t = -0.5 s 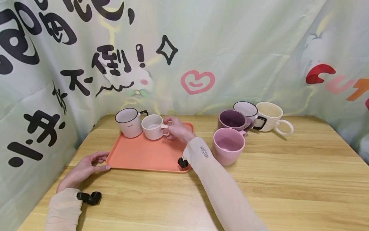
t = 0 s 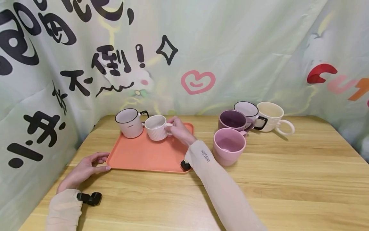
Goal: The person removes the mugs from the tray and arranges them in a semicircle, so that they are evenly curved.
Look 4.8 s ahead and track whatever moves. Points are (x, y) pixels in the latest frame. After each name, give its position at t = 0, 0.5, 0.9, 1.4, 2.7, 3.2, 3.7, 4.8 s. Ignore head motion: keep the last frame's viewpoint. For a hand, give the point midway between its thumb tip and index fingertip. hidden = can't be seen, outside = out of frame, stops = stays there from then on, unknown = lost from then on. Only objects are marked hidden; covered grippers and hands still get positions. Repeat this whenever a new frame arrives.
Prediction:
small white ribbed mug: (156, 128) (158, 122) (157, 118) (160, 114) (183, 107) (194, 106) (205, 107) (234, 110)
right hand: (168, 125) (171, 120) (172, 116) (175, 111) (199, 106) (211, 105) (223, 105) (253, 111)

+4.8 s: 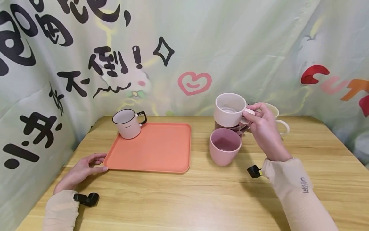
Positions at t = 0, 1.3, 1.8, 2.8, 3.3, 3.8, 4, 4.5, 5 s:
small white ribbed mug: (229, 110) (286, 115) (306, 116) (312, 122) (296, 127) (291, 126) (290, 126) stops
right hand: (248, 111) (308, 119) (327, 122) (330, 127) (310, 131) unknown

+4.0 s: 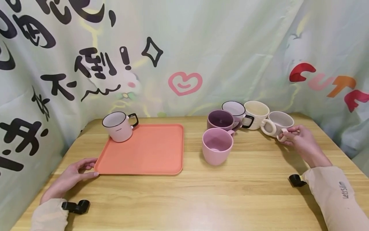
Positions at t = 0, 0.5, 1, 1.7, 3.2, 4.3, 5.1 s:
right hand: (288, 132) (289, 132) (298, 119) (262, 89) (188, 89) (164, 103) (151, 114)

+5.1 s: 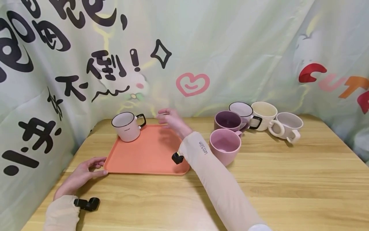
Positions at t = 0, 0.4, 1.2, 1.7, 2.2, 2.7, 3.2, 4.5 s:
large white mug with black rim and handle: (126, 126) (126, 126) (126, 126) (126, 126) (129, 129) (134, 126) (137, 125) (156, 112)
right hand: (158, 115) (154, 117) (149, 116) (146, 116) (141, 125) (147, 122) (151, 121) (172, 108)

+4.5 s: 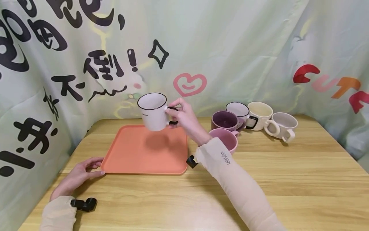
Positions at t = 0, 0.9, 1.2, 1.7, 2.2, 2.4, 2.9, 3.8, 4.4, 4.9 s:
large white mug with black rim and handle: (153, 112) (177, 107) (185, 105) (196, 104) (209, 103) (215, 103) (230, 106) (256, 115) (278, 123) (303, 125)
right hand: (170, 108) (194, 104) (203, 103) (216, 102) (229, 102) (235, 102) (252, 107) (281, 120) (307, 129) (334, 133)

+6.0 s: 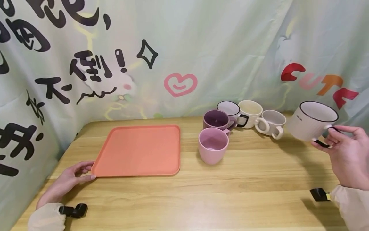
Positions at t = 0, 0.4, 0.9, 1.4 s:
large white mug with black rim and handle: (311, 121) (308, 127) (301, 132) (297, 135)
right hand: (337, 129) (332, 131) (322, 135) (314, 142)

